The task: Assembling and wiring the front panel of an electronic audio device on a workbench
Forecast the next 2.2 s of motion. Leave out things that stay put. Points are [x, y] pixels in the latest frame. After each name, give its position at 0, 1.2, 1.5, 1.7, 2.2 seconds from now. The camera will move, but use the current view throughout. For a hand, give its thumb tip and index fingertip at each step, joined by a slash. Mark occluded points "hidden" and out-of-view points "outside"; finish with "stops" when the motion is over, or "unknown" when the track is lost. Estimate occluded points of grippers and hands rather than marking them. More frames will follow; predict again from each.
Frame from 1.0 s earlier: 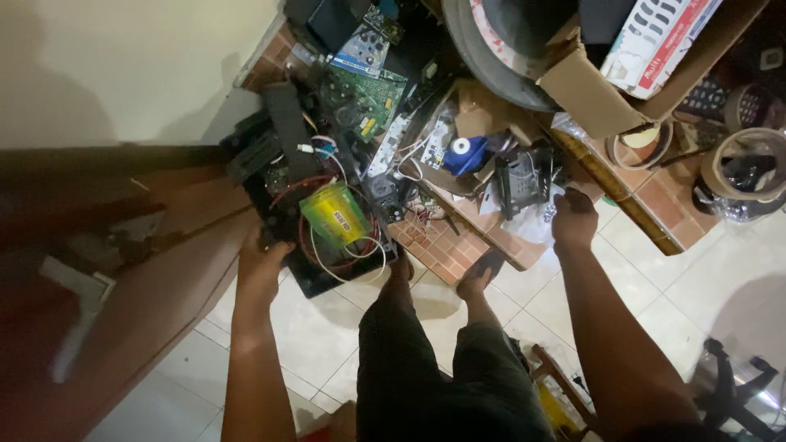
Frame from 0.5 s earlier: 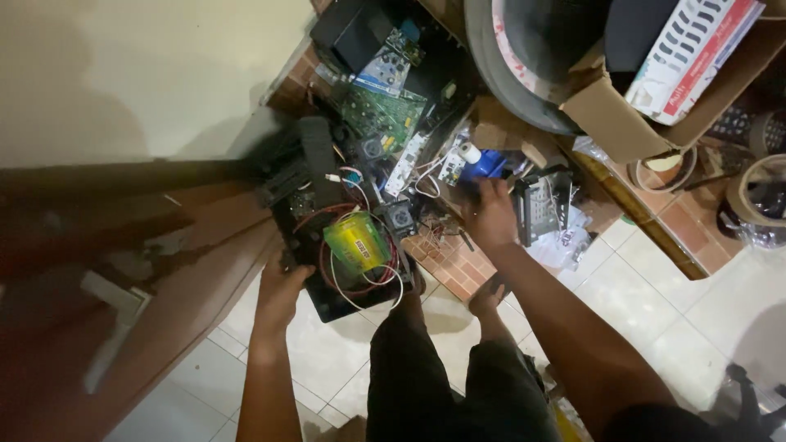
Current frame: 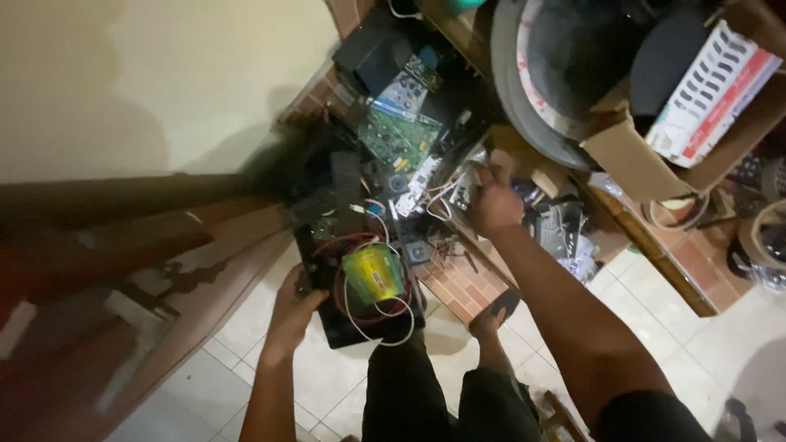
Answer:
black chassis with yellow-green transformer and wires: [356, 260] [389, 273] [378, 280] [379, 283] [410, 205]
black and silver metal electronic module: [559, 230] [533, 245] [501, 220] [481, 185] [491, 189]
left hand: [327, 289]/[316, 264] [355, 303]/[349, 275] [343, 314]/[340, 283] [346, 319]/[340, 288] [385, 239]/[365, 221]
right hand: [475, 192]/[475, 168] [517, 271]/[529, 263] [494, 258]/[500, 251] [483, 220]/[489, 207] [518, 251]/[529, 233]

